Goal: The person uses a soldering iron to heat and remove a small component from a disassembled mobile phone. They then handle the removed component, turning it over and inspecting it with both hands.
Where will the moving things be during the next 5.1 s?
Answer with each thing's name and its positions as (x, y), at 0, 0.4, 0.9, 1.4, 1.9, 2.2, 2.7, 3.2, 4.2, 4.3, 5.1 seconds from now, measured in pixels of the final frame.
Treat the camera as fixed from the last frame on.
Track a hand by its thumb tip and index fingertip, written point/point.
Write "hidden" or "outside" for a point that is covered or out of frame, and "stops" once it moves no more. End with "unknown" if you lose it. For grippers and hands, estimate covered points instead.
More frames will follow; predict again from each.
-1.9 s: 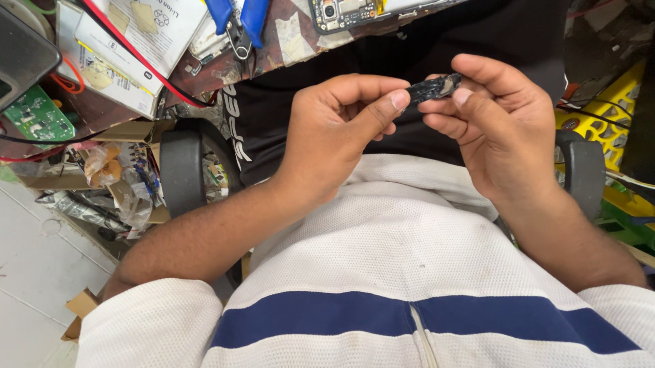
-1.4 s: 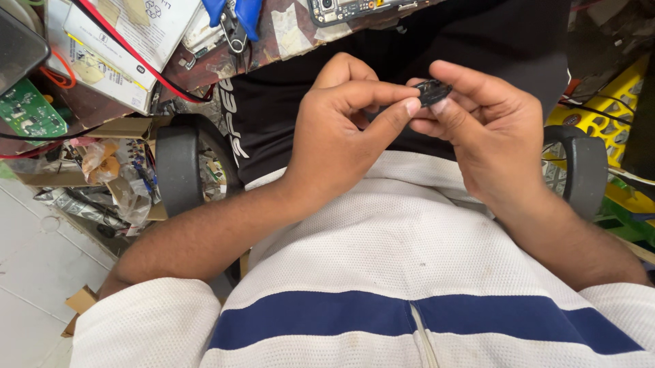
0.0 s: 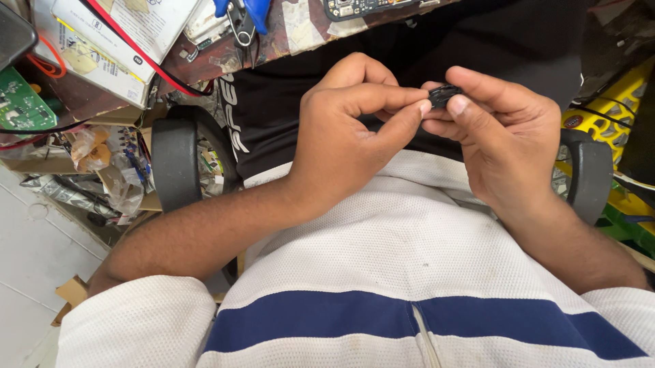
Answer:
small black phone component: (441, 96) (442, 97) (441, 98) (450, 96) (445, 99) (453, 108) (442, 126) (438, 129) (448, 141) (439, 139) (450, 144)
left hand: (421, 106)/(428, 91) (426, 107)/(432, 89) (429, 111)/(423, 66) (441, 123)/(433, 100) (436, 109)/(433, 102) (439, 118)/(435, 118) (439, 132)/(427, 135) (428, 135)/(416, 136) (438, 153)/(432, 143) (440, 155)/(429, 130) (442, 147)/(432, 152)
right hand: (460, 99)/(454, 78) (466, 97)/(456, 83) (472, 98)/(484, 50) (483, 92)/(495, 42) (474, 95)/(478, 51) (459, 112)/(461, 79) (465, 118)/(453, 123) (495, 94)/(459, 103) (486, 128)/(469, 141) (478, 131)/(467, 136) (461, 149)/(456, 146)

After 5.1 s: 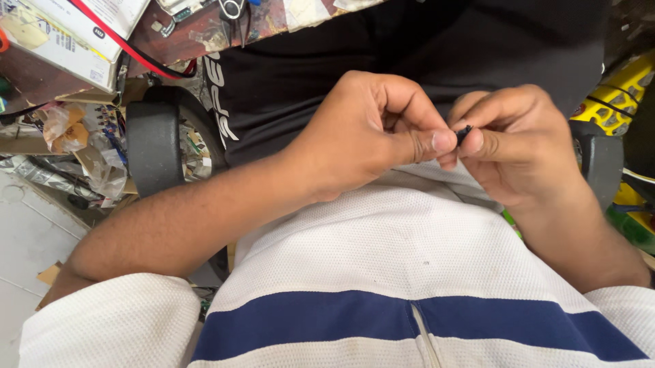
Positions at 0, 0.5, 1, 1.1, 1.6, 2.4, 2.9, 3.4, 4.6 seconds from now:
small black phone component: (461, 134) (461, 111) (449, 129) (452, 137) (450, 133) (458, 142) (460, 136) (448, 147) (442, 168)
left hand: (454, 138)/(441, 143) (452, 123)/(444, 103) (455, 125)/(463, 110) (457, 134)/(461, 122) (443, 145)/(444, 124) (443, 147)/(446, 134) (458, 135)/(450, 123) (440, 121)/(441, 119) (429, 145)/(424, 158)
right hand: (472, 139)/(466, 136) (455, 136)/(456, 119) (442, 139)/(447, 128) (453, 142)/(453, 127) (450, 127)/(466, 119) (454, 141)/(474, 130) (437, 139)/(460, 125) (430, 149)/(449, 137) (433, 178)/(447, 157)

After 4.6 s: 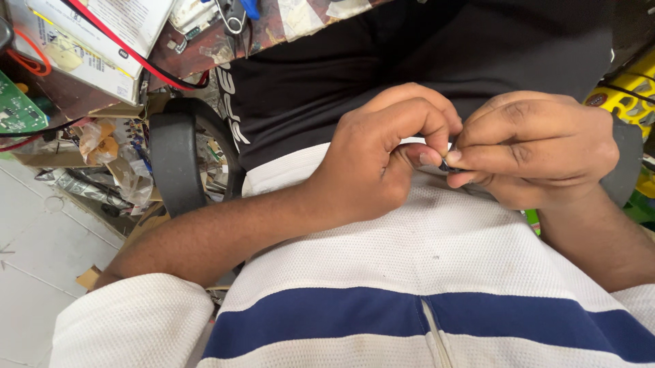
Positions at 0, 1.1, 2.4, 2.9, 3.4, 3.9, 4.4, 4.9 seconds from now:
small black phone component: (447, 166) (455, 114) (439, 100) (443, 98) (446, 105) (445, 107) (444, 112) (436, 117)
left hand: (434, 143)/(428, 155) (432, 114)/(431, 115) (436, 114)/(428, 104) (442, 113)/(431, 108) (438, 116)/(430, 117) (436, 121)/(428, 123) (433, 125)/(424, 128) (438, 134)/(424, 128)
right hand: (439, 176)/(452, 154) (461, 152)/(495, 74) (452, 96)/(466, 95) (445, 125)/(462, 105) (456, 118)/(512, 64) (457, 121)/(538, 104) (463, 117)/(554, 109) (457, 116)/(553, 104)

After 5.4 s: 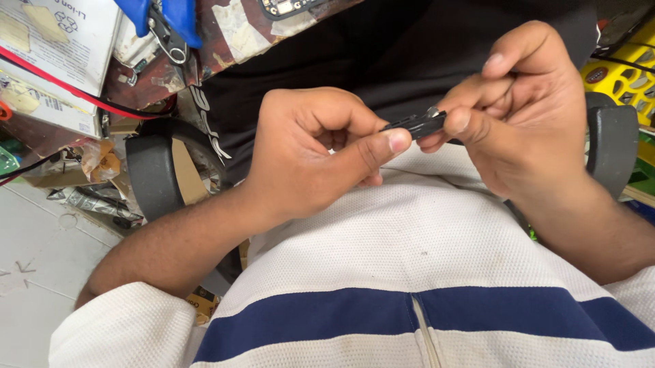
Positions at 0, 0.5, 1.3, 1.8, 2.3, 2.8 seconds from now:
left hand: (398, 140)/(380, 154) (394, 133)/(381, 147) (420, 152)/(411, 98) (405, 131)/(403, 119) (399, 117)/(398, 108) (399, 120)/(394, 121)
right hand: (464, 112)/(492, 65) (468, 116)/(485, 45) (445, 114)/(509, 64) (427, 120)/(483, 74) (413, 122)/(458, 79) (415, 128)/(471, 88)

